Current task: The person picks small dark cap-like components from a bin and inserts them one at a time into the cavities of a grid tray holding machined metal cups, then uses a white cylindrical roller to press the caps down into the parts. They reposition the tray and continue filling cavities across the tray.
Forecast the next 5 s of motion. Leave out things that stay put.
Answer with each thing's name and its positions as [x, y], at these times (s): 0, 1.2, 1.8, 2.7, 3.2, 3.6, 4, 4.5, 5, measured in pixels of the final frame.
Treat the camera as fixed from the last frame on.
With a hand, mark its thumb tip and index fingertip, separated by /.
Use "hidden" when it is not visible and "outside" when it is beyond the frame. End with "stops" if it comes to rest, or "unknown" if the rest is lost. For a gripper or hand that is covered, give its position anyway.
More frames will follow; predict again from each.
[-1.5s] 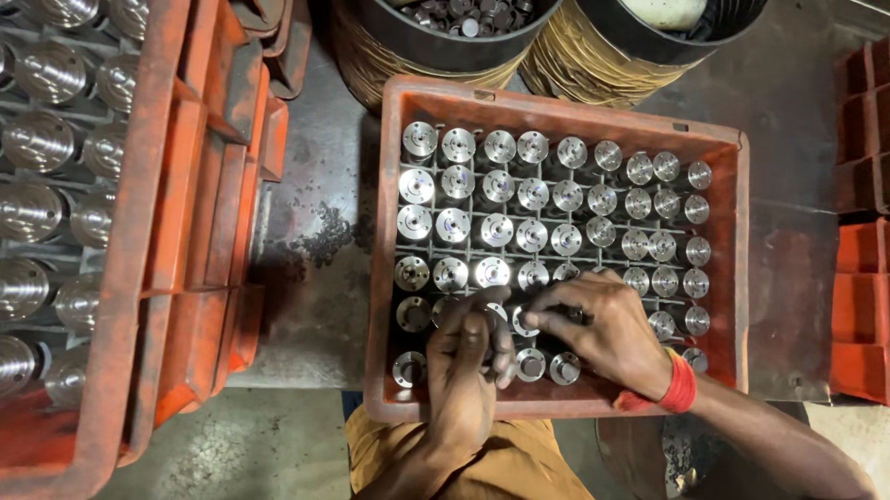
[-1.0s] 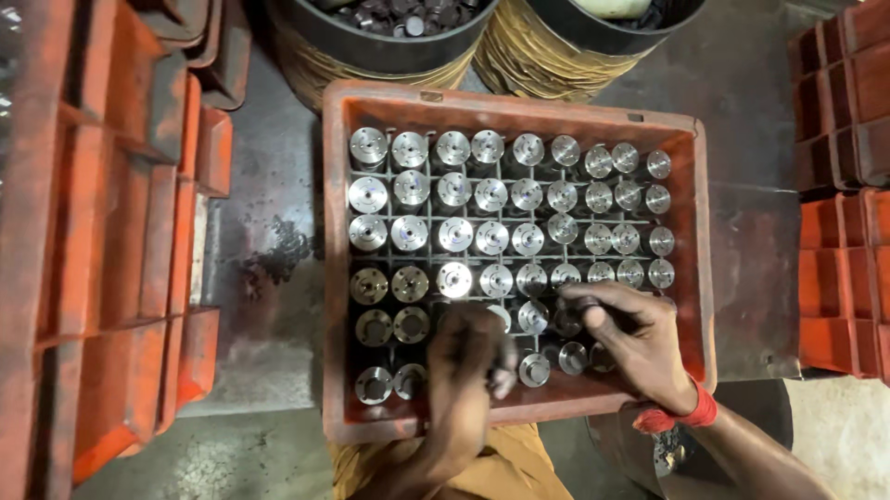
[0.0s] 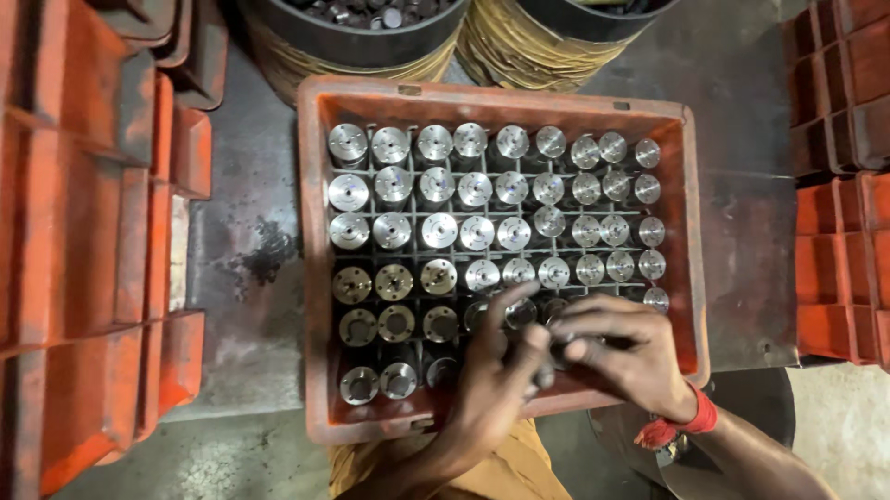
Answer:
handful of small dark caps: [535, 364] [522, 364] [544, 369] [575, 377] [544, 369] [542, 373] [355, 377] [358, 392] [370, 351]
left hand: [533, 329]/[529, 296] [515, 329]/[536, 330] [586, 361]/[582, 327] [614, 380]/[603, 333] [543, 337]/[548, 344] [577, 380]/[569, 311] [341, 346]/[360, 334] [328, 374]/[354, 336] [360, 333]/[369, 300]
right hand: [567, 345]/[559, 324] [602, 327]/[600, 318] [603, 375]/[598, 358] [604, 382]/[601, 361] [648, 306]/[657, 289] [590, 378]/[573, 355] [461, 301]/[453, 282] [366, 272]/[361, 253] [446, 294]/[440, 278]

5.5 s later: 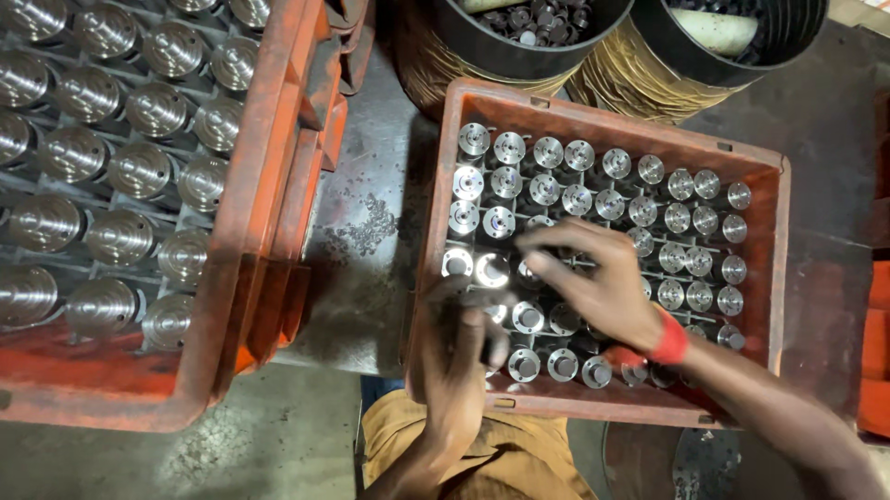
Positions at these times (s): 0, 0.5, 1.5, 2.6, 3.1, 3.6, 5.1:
handful of small dark caps: [501, 339] [537, 347] [514, 346] [482, 338] [471, 345] [460, 336] [544, 349]
left hand: [469, 307]/[467, 281] [559, 350]/[524, 276] [533, 336]/[511, 278] [509, 329]/[509, 316] [497, 328]/[495, 321] [487, 323]/[483, 315] [570, 329]/[563, 295]
right hand: [525, 269]/[519, 246] [564, 349]/[561, 336] [551, 338]/[540, 304] [555, 4]/[551, 2] [469, 14]/outside outside [611, 321]/[600, 295]

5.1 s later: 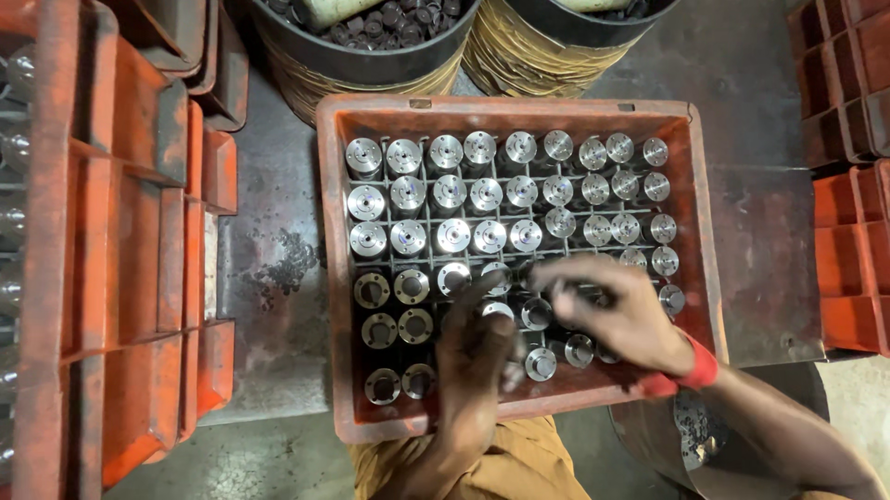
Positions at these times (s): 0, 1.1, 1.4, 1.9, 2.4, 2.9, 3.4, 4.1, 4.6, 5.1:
handful of small dark caps: [489, 347] [523, 359] [532, 363] [550, 361] [536, 356] [584, 380] [539, 365] [485, 341] [438, 365] [446, 347]
left hand: [509, 323]/[501, 287] [566, 329]/[562, 299] [529, 323]/[532, 325] [572, 346]/[566, 303] [523, 310]/[546, 318] [615, 376]/[618, 328] [536, 321]/[556, 333] [501, 329]/[488, 289] [416, 334]/[445, 325] [433, 331]/[427, 288]
right hand: [550, 305]/[536, 279] [584, 350]/[579, 316] [608, 283]/[608, 267] [608, 336]/[594, 310] [633, 272]/[636, 256] [608, 378]/[586, 361] [667, 271]/[676, 255] [533, 327]/[529, 302] [391, 222]/[395, 205] [480, 336]/[463, 314]

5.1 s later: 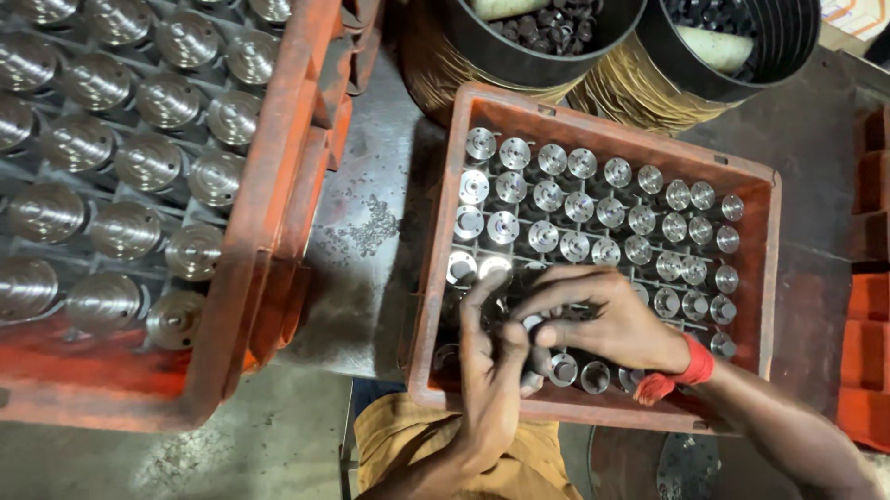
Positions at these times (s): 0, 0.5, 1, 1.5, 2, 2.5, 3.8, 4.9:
handful of small dark caps: [512, 340] [471, 354] [515, 370] [491, 365] [492, 365] [512, 358] hidden hidden
left hand: [507, 321]/[501, 282] [397, 339]/[448, 252] [451, 303]/[527, 260] [414, 331]/[480, 256] [417, 319]/[482, 254] [447, 312]/[521, 260] [462, 339]/[488, 267] [444, 331]/[479, 268]
right hand: [543, 339]/[528, 315] [510, 220]/[516, 216] [537, 349]/[526, 336] [584, 244]/[583, 231] [560, 259]/[557, 249] [575, 340]/[568, 328] [619, 264]/[616, 253] [492, 40]/[477, 19]

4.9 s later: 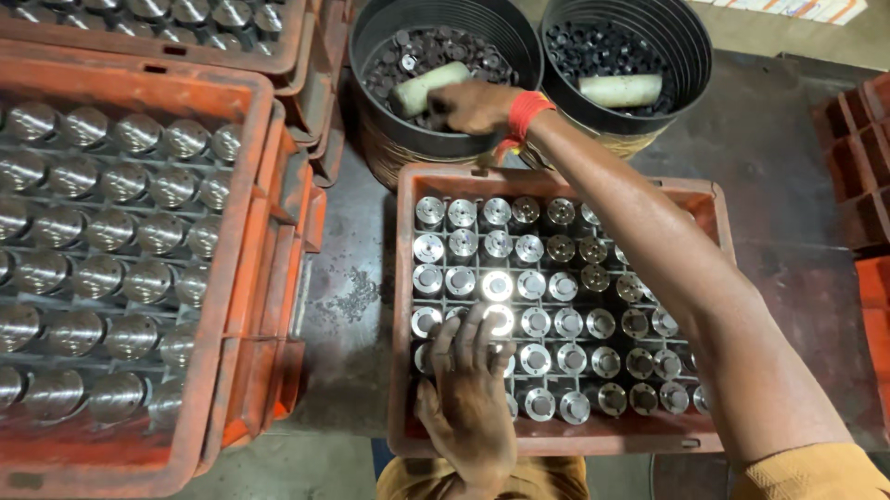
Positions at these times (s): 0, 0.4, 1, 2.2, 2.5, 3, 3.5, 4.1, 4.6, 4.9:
handful of small dark caps: hidden hidden hidden [542, 400] [551, 409] [551, 405] [576, 408] [578, 413] [580, 401] [593, 420]
left hand: [422, 385]/[452, 320] [421, 391]/[450, 325] [426, 378]/[456, 325] [518, 359]/[543, 373] [539, 364]/[560, 396] [543, 361]/[562, 371] [570, 374]/[593, 395] [572, 373]/[590, 382] [620, 411]/[590, 347] [620, 416]/[604, 370]
right hand: [444, 119]/[430, 103] [431, 133]/[426, 113] [451, 30]/[455, 36] [603, 283]/[607, 273] [614, 281]/[611, 270] [649, 307]/[651, 293] [628, 336]/[625, 316] [659, 297]/[663, 287] [645, 416]/[620, 385] [661, 405]/[651, 394]

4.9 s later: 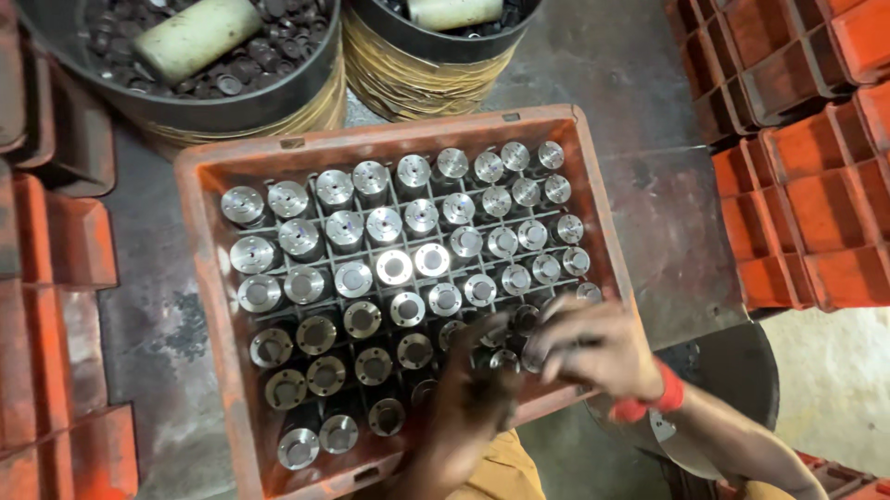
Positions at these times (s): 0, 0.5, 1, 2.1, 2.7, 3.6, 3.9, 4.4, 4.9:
handful of small dark caps: [489, 382] [460, 400] [428, 373] [317, 404] [352, 381] [357, 378] [369, 361] [321, 400] [369, 400]
left hand: [512, 373]/[496, 324] [462, 358]/[474, 359] [387, 342]/[434, 322] [247, 403]/[296, 311] [318, 353]/[325, 316] [321, 344]/[342, 332] [342, 344]/[353, 314] [247, 402]/[293, 305] [277, 374]/[320, 294]
right hand: [553, 346]/[542, 338] [566, 237]/[572, 209] [553, 241]/[555, 234] [335, 243]/[328, 227] [303, 268]/[289, 251] [286, 213]/[277, 200] [392, 313]/[378, 299] [323, 213]/[326, 200] [364, 338]/[346, 330]

